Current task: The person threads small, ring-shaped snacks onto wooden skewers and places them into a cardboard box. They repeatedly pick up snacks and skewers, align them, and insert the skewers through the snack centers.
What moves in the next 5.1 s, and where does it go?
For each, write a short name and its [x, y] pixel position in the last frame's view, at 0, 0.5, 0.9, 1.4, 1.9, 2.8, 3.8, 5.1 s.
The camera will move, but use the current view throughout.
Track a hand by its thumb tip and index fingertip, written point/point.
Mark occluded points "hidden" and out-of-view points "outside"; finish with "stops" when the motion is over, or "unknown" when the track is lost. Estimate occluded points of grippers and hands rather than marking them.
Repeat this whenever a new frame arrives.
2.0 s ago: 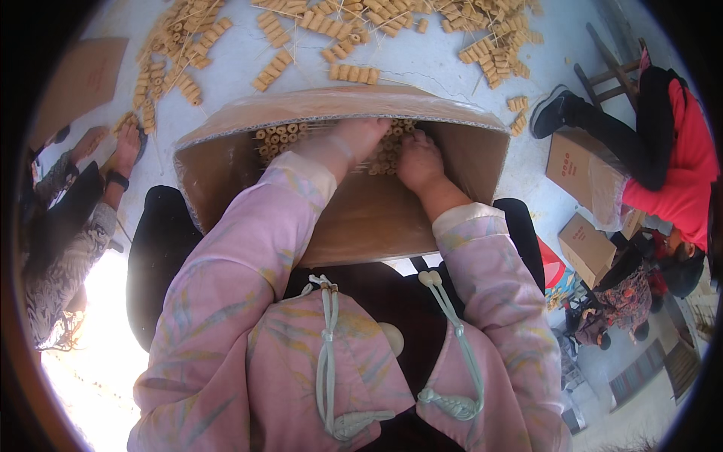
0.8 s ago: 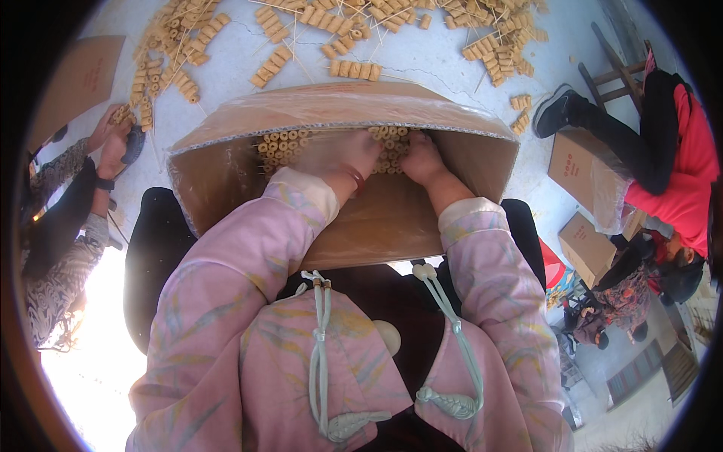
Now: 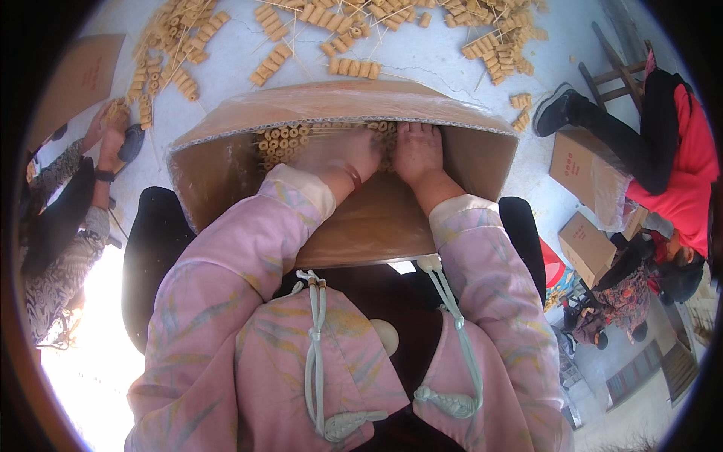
left hand: [374, 151]/[368, 137] [378, 137]/[366, 116] [379, 143]/[369, 115] [377, 134]/[370, 126] [383, 125]/[373, 111] [378, 141]/[365, 143] [374, 161]/[369, 145] [371, 139]/[363, 108]
right hand: [400, 146]/[404, 122] [399, 129]/[408, 116] [400, 120]/[409, 109] [405, 136]/[412, 127] [402, 154]/[411, 135] [398, 171]/[410, 146] [410, 169]/[415, 156] [387, 130]/[386, 108]

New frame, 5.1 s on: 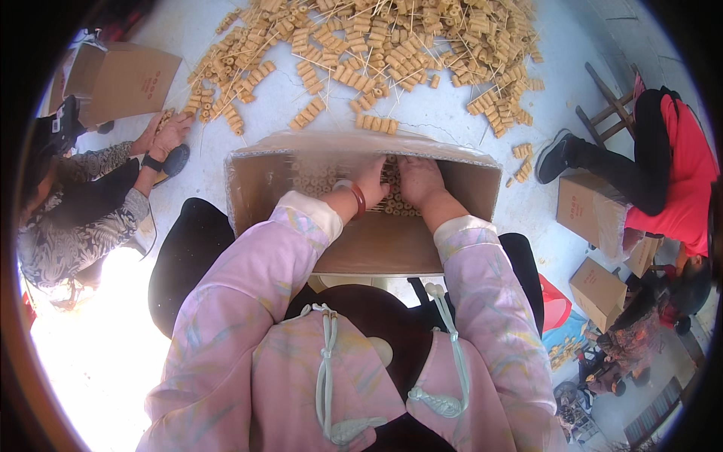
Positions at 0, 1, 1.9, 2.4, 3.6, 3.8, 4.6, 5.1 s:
open cardboard box of snack skewers: [364, 206] [354, 221] [379, 239] [375, 194] [365, 183] [376, 162] [368, 152] [369, 175]
left hand: [388, 185]/[382, 158] [337, 271]/[340, 246] [294, 291]/[300, 272] [357, 146]/[371, 118] [257, 167]/[213, 146] [271, 168]/[265, 157] [291, 178]/[253, 151] [313, 237]/[290, 211]
right hand: [402, 178]/[402, 159] [451, 282]/[442, 288] [430, 300]/[425, 300] [470, 219]/[469, 223] [591, 197]/[584, 189] [500, 156]/[501, 149] [482, 129]/[490, 124] [479, 132]/[484, 128]

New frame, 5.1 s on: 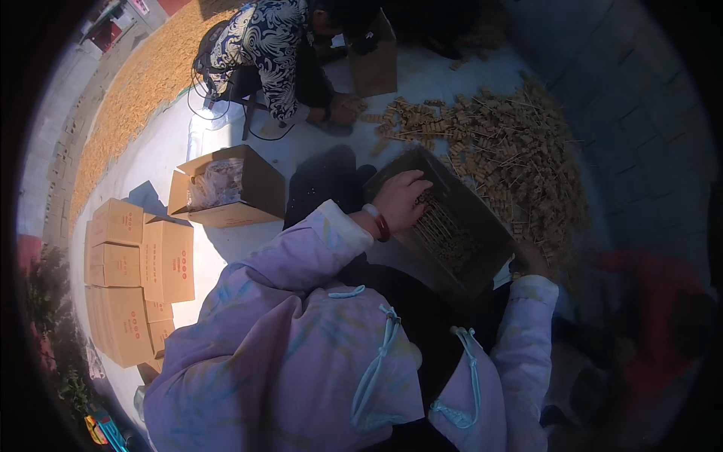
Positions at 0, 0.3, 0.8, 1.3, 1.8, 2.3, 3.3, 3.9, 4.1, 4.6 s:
open cardboard box of snack skewers: [446, 224] [431, 233] [434, 236] [427, 224] [435, 236] [438, 230] stops
bunch of ring snack skewers: hidden hidden [517, 181] [505, 155] [521, 165] [524, 158] [510, 149] [498, 143] [486, 136] [471, 136]
left hand: [420, 206]/[429, 184] [422, 175]/[437, 156] [456, 210]/[475, 190] [456, 204]/[472, 185] [460, 203]/[475, 186] [494, 161]/[489, 155] [499, 141]/[505, 141] [480, 130]/[489, 131] [474, 134]/[480, 127] [461, 152]/[466, 143]
right hand: [510, 248]/[513, 252] [503, 252]/[505, 249] [517, 186]/[514, 190] [510, 160]/[507, 160] [521, 189]/[514, 189] [513, 203]/[504, 204] [513, 201]/[505, 200] [521, 203]/[521, 212] [527, 204]/[525, 212] [541, 197]/[545, 200]

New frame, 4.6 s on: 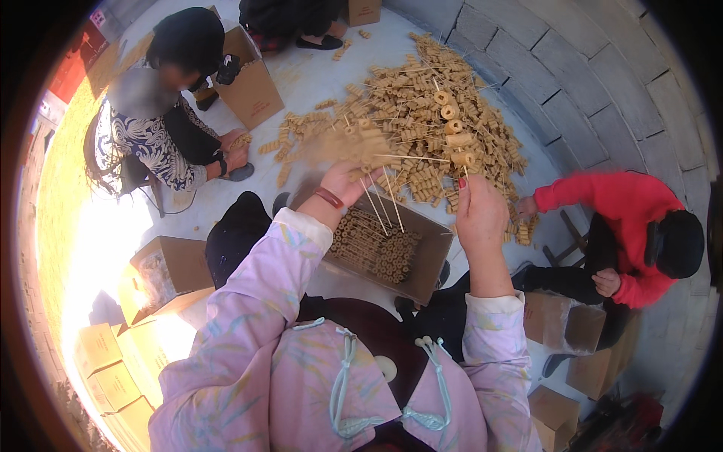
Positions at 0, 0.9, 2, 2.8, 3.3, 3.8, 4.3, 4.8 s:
bunch of ring snack skewers: [361, 144] [356, 176] [363, 176] [368, 173] [359, 179] [356, 177] [347, 178] [368, 178]
left hand: [359, 161]/[363, 147] [361, 190]/[371, 170] [375, 199]/[379, 173] [377, 201]/[383, 175] [372, 194]/[377, 171] [369, 197]/[370, 172] [366, 199]/[372, 171] [368, 194]/[381, 167]
right hand: [460, 186]/[466, 188] [397, 206]/[397, 200] [380, 212]/[379, 166] [389, 174]/[383, 157] [382, 186]/[377, 166] [371, 203]/[374, 167] [363, 206]/[350, 164] [435, 159]/[435, 144]

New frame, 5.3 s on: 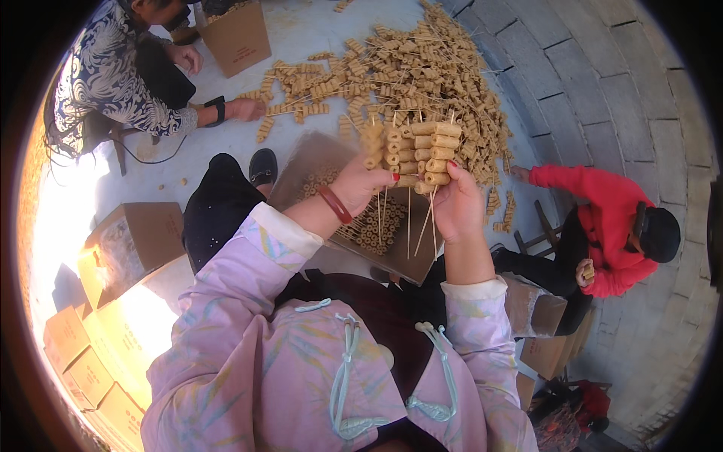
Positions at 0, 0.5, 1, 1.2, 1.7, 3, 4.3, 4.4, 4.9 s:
bunch of ring snack skewers: [411, 155] [415, 157] [419, 164] [418, 169] [417, 172] stops
left hand: [401, 174]/[405, 139] [401, 178]/[406, 142] [405, 179]/[411, 148] [403, 181]/[408, 149] [401, 187]/[413, 163] [407, 173]/[409, 156] [411, 194]/[399, 175] [406, 194]/[399, 177] [402, 192]/[395, 182]
right hand: [452, 164]/[438, 150] [441, 157]/[434, 137] [447, 166]/[437, 147] [448, 168]/[431, 150] [445, 170]/[432, 154] [433, 169]/[427, 154] [441, 171]/[436, 156] [437, 171]/[437, 158] [434, 172]/[437, 157]

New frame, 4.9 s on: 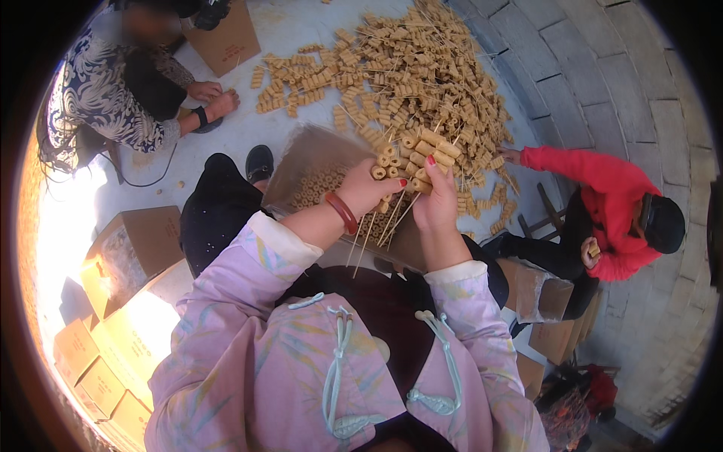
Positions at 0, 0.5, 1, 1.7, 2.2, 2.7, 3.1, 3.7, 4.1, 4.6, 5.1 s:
bunch of ring snack skewers: [413, 164] [404, 167] [396, 171] [400, 170] [407, 165] [406, 164] [406, 159] [395, 161] [396, 162] [397, 164] [393, 167]
left hand: [398, 182]/[391, 171] [395, 160]/[392, 145] [385, 157]/[394, 151] [384, 156]/[399, 155] [401, 171]/[394, 156] [398, 180]/[392, 165] [397, 168]/[391, 156] [368, 152]/[384, 146] [369, 150]/[389, 143] [372, 154]/[390, 139] [375, 153]/[391, 137]
right hand: [430, 160]/[433, 144] [421, 162]/[415, 148] [404, 172]/[401, 156] [404, 167]/[412, 153] [430, 156]/[431, 145] [428, 159]/[424, 146] [428, 157]/[425, 143] [408, 164]/[420, 143] [406, 166]/[414, 144] [407, 163]/[421, 138] [411, 165]/[422, 136]

